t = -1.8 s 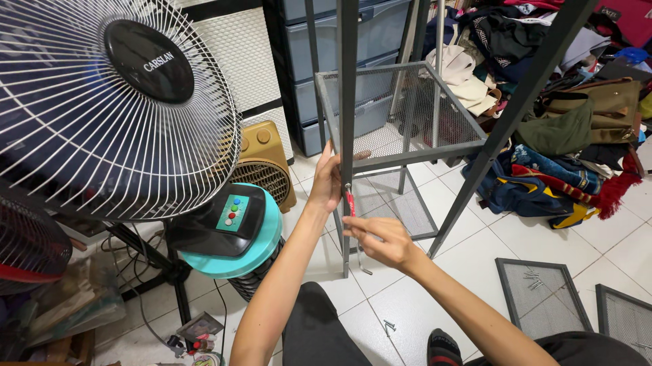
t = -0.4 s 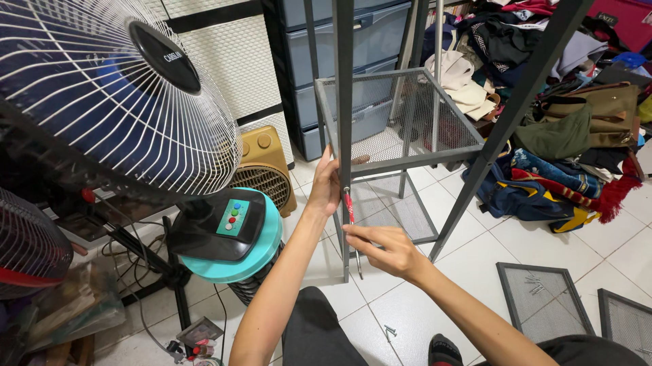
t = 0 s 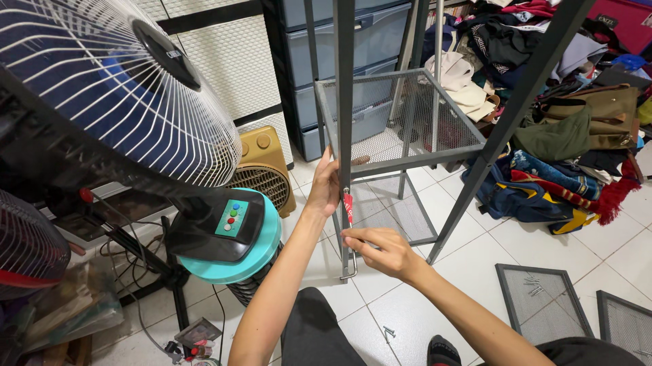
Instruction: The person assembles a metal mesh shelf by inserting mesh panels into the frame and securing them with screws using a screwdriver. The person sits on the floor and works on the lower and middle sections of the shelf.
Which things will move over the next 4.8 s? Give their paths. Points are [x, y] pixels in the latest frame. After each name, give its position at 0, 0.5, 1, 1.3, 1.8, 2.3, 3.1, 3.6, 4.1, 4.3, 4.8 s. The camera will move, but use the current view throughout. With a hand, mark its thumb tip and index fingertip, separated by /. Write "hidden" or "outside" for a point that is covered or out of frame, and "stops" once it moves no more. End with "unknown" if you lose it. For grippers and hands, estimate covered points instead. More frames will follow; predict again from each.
gray metal mesh shelf rack: [395, 145] [396, 146] [395, 147] [396, 147] [396, 149] [396, 150] [391, 154] stops
hex key with red tape: [351, 231] [351, 231] [348, 232] [350, 232] [356, 230] [353, 232] [358, 231] [356, 230] [514, 200] [497, 159] [475, 195]
right hand: [359, 244]/[349, 236] [344, 245]/[347, 239] [340, 280]/[347, 257] [338, 273]/[353, 253] [357, 253]/[360, 242] [352, 263]/[353, 247] [371, 257]/[363, 256] [365, 257]/[357, 255] [570, 180]/[552, 188] [501, 146]/[497, 150] [480, 143]/[474, 153]

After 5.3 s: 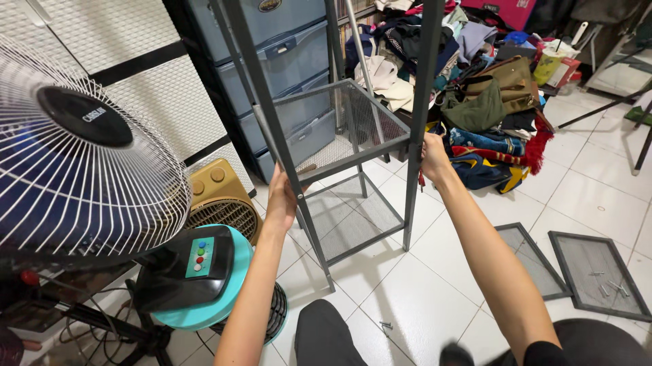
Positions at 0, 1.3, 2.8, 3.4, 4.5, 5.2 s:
gray metal mesh shelf rack: [338, 155] [355, 150] [351, 155] [348, 145] [355, 147] [359, 147]
hex key with red tape: [422, 175] [461, 164] [423, 311] stops
silver screw: [387, 324] [387, 324] [385, 320] [405, 242] [436, 136] [460, 126]
left hand: [287, 171]/[285, 150] [398, 137]/[402, 136] [396, 136]/[400, 130] [395, 136]/[399, 130] [397, 142]/[403, 138] [402, 140]/[405, 134]
right hand: [418, 130]/[420, 141] [454, 161]/[458, 154] [390, 331]/[386, 329] [408, 243]/[406, 239] [429, 145]/[434, 136] [456, 139]/[456, 128]

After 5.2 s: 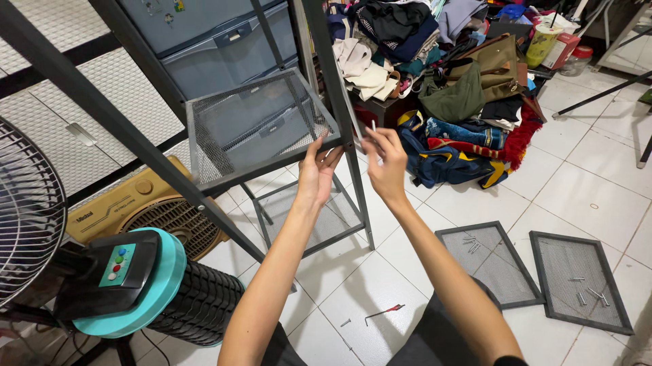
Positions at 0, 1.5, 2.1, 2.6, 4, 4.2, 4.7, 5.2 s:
silver screw: [373, 126] [344, 142] [336, 143] [336, 142] [330, 148] [329, 148] [336, 148] [328, 149]
right hand: [365, 142]/[366, 129] [347, 148]/[350, 133] [347, 148]/[343, 132] [347, 148]/[347, 130] [345, 146]/[354, 153] [343, 151]/[351, 153] [352, 137]/[351, 161] [349, 153]/[353, 147]

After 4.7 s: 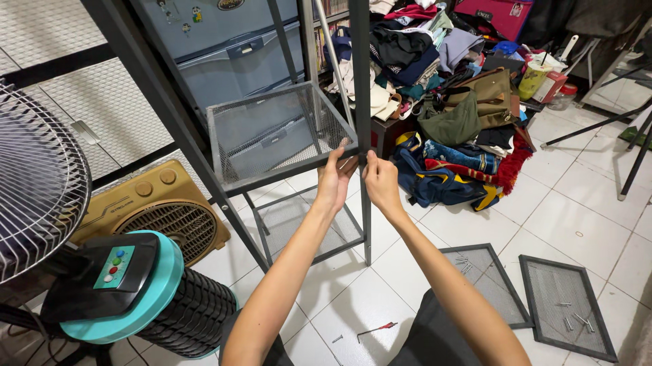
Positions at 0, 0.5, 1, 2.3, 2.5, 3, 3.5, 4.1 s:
right hand: [370, 151]/[367, 174] [369, 166]/[373, 161] [372, 154]/[368, 176] [364, 164]/[369, 164] [365, 164]/[371, 168] [364, 162]/[364, 147] [362, 160]/[359, 151] [360, 159]/[359, 152]

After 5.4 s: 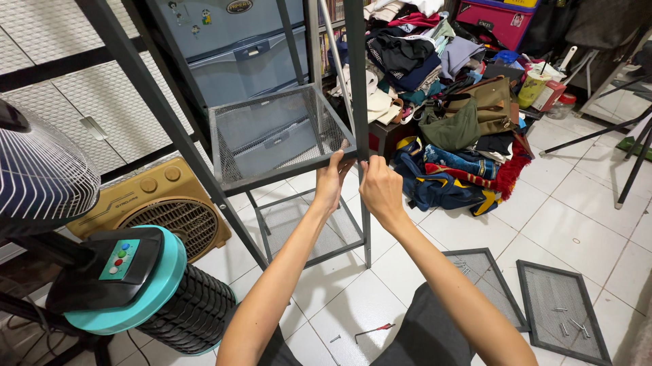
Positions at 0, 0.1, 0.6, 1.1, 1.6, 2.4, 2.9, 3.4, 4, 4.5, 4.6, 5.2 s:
hex key with red tape: [374, 329] [374, 329] [374, 329] [374, 329] [374, 329] [374, 329] [374, 329] [374, 329] [374, 329] [374, 329] [374, 329] [367, 297]
left hand: [340, 152]/[348, 145] [340, 152]/[348, 145] [339, 153]/[347, 146] [340, 153]/[349, 151] [340, 153]/[348, 147] [339, 153]/[348, 143] [339, 153]/[348, 145] [340, 152]/[352, 152] [343, 157]/[352, 146] [333, 253]/[334, 246] [334, 271]/[336, 266] [335, 285]/[337, 282]
right hand: [363, 163]/[370, 165] [361, 165]/[369, 167] [362, 164]/[369, 172] [361, 166]/[369, 170] [362, 164]/[370, 171] [361, 168]/[368, 171] [366, 160]/[367, 171] [362, 161]/[369, 169] [385, 188]/[383, 199] [391, 306]/[390, 297] [390, 319]/[385, 307] [371, 308]/[369, 300]

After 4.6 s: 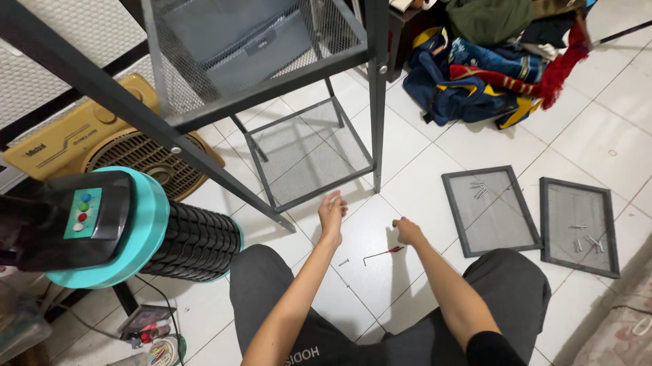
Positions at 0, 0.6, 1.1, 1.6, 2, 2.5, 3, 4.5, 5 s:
gray metal mesh shelf rack: [273, 83] [273, 83] [273, 83] [273, 83] [273, 83] [273, 83] [263, 72] stops
hex key with red tape: [382, 253] [376, 224] [446, 131] [489, 157] [487, 162] [463, 159] hidden hidden hidden
left hand: [339, 197]/[341, 191] [341, 210]/[343, 206] [387, 129]/[408, 118] [400, 99]/[416, 92] [394, 97]/[407, 77] [393, 90]/[400, 84] [382, 79]/[372, 49] [393, 77]/[368, 51] [387, 77]/[365, 53]
right hand: [399, 237]/[393, 226] [379, 228]/[377, 220] [429, 129]/[429, 121] [433, 130]/[429, 120] [425, 126]/[423, 114] [448, 172]/[437, 157] [451, 133]/[463, 119] [436, 140]/[446, 131] [441, 148]/[446, 128]

